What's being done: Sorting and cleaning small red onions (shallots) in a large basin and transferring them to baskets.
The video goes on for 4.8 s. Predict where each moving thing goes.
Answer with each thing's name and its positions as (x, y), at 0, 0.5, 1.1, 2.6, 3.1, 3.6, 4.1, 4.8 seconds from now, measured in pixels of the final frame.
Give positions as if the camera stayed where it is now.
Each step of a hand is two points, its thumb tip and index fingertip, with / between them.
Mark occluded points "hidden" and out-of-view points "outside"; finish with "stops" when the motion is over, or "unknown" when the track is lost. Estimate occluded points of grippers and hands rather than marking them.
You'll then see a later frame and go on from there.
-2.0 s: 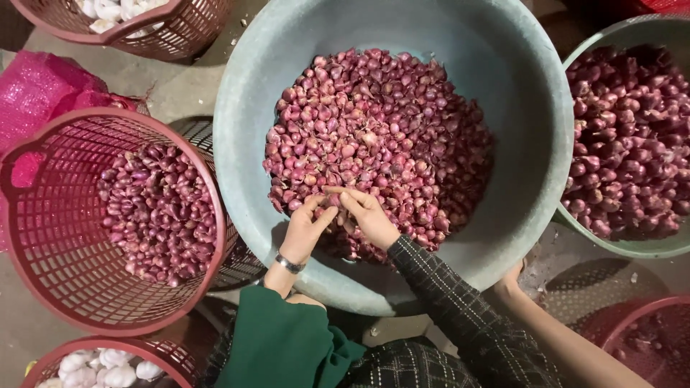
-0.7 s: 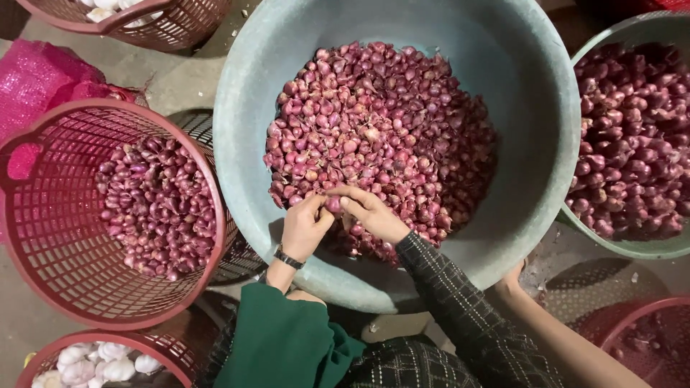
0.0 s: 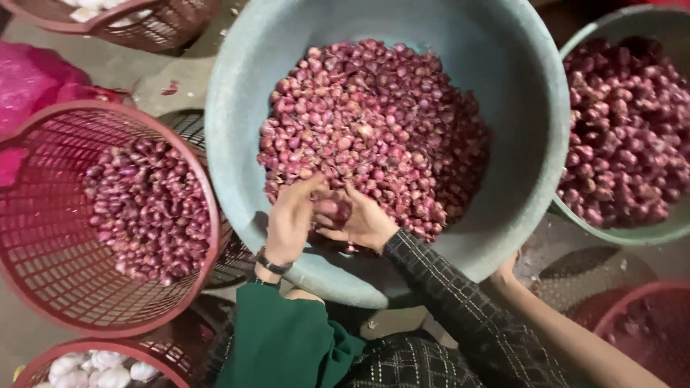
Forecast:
red shallot: (330, 208) (612, 173) hidden hidden hidden hidden hidden hidden
left hand: (302, 195)/(320, 189) (323, 225)/(326, 212) stops
right hand: (343, 184)/(329, 191) (639, 165)/(612, 133) (369, 202)/(378, 190) (417, 141)/(418, 134) (406, 152)/(398, 153) (412, 151)/(424, 146) (364, 181)/(371, 173) (450, 131)/(460, 120)

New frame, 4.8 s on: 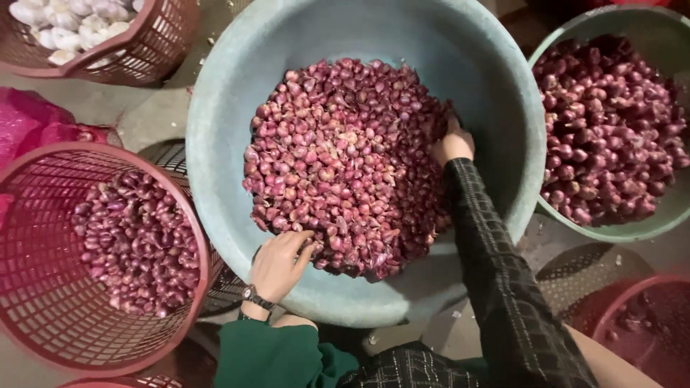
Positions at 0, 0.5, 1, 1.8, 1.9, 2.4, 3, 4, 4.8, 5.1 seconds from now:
right hand: (433, 139)/(442, 127) (354, 174)/(336, 155) (328, 194)/(331, 189) (414, 104)/(427, 92) (383, 98)/(401, 85) (336, 181)/(333, 166) (455, 112)/(450, 133) (337, 198)/(327, 175) (414, 114)/(429, 112) (358, 168)/(357, 160)

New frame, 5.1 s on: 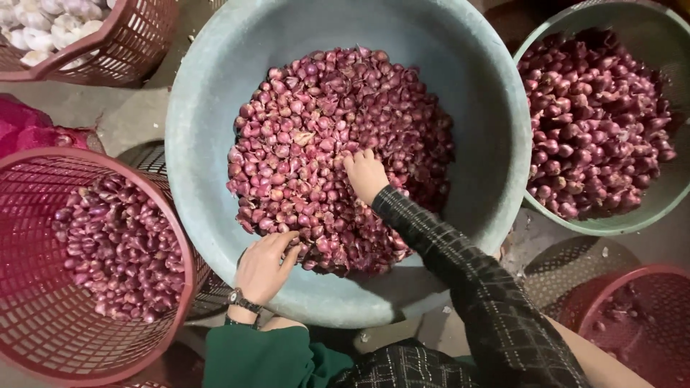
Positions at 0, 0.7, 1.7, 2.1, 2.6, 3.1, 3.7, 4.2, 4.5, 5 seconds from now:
right hand: (351, 168)/(350, 159) (388, 160)/(385, 152) (383, 160)/(382, 146) (387, 146)/(394, 148) (387, 89)/(396, 77) (385, 128)/(385, 122) (378, 160)/(378, 153) (421, 180)/(425, 155) (391, 178)/(391, 153) (394, 135)/(395, 103)

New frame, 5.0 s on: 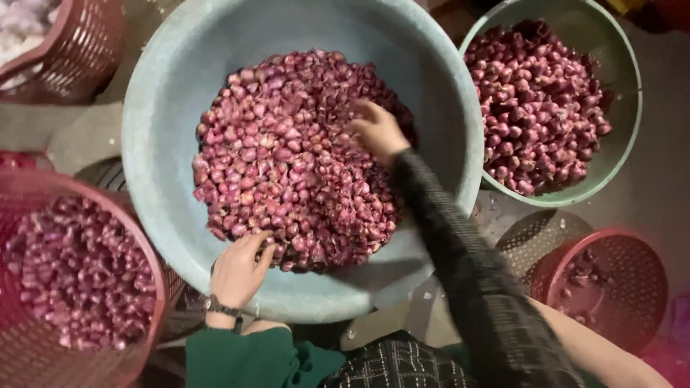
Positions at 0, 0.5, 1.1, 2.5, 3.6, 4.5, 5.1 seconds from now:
left hand: (272, 244)/(271, 234) (266, 251)/(263, 238) (264, 265)/(261, 254) (380, 252)/(380, 239) (309, 205)/(308, 189) (236, 181)/(263, 177) (247, 184)/(263, 190)
right hand: (355, 133)/(353, 102) (503, 140)/(502, 116) (291, 168)/(289, 164) (416, 153)/(405, 149) (411, 151)/(403, 144) stops

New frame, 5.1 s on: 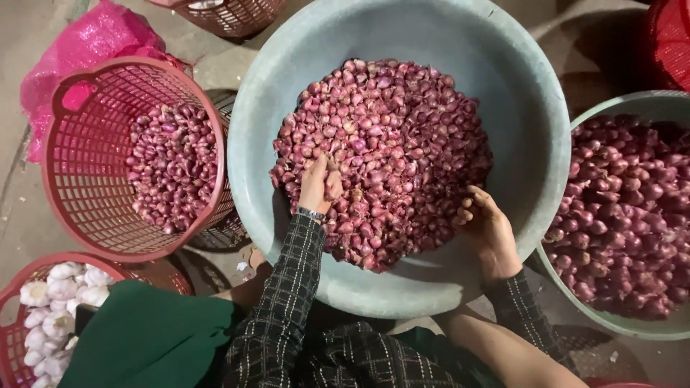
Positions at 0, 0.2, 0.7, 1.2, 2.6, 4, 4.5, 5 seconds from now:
handful of red shallots: hidden hidden hidden hidden hidden (328, 165) (326, 175) (317, 179)
left hand: (323, 151)/(333, 162) (332, 153)/(344, 159) (336, 168)/(335, 144) (308, 175)/(318, 147) (344, 223)/(340, 194) (308, 143)/(324, 139) (314, 147)/(324, 139) (292, 147)/(315, 160)
right hand: (478, 193)/(473, 185) (478, 193)/(472, 185) (479, 194)/(473, 187) (479, 191)/(475, 184) (457, 189)/(453, 179) (466, 191)/(461, 185) stops

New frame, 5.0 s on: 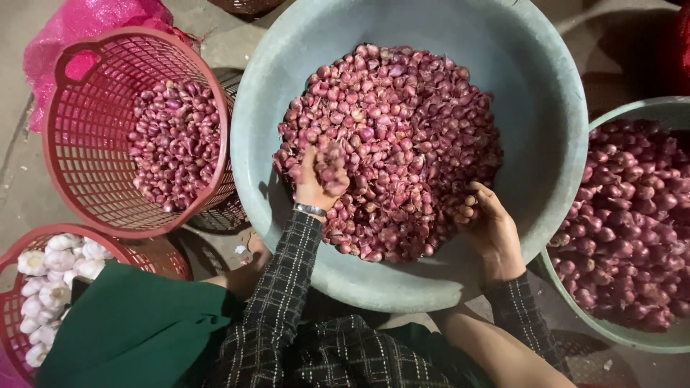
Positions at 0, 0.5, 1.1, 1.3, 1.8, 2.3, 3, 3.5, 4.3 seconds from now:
handful of red shallots: (330, 168) (333, 167) (359, 185) hidden hidden hidden hidden hidden hidden
red shallot: hidden hidden hidden hidden hidden (452, 210) (426, 216) (437, 215) hidden
left hand: (306, 134)/(329, 149) (323, 157)/(327, 137) (355, 172)/(355, 146) (380, 184)/(382, 153) (409, 202)/(411, 180) (389, 189)/(396, 168) (416, 221)/(420, 211) (400, 235)/(404, 224) (381, 186)/(390, 165)
right hand: (482, 191)/(477, 184) (481, 190)/(477, 183) (449, 200)/(446, 191) (424, 214)/(426, 196) (419, 224)/(419, 209) (446, 208)/(443, 205) (422, 221)/(429, 212) (430, 217)/(433, 207) (504, 193)/(488, 187)

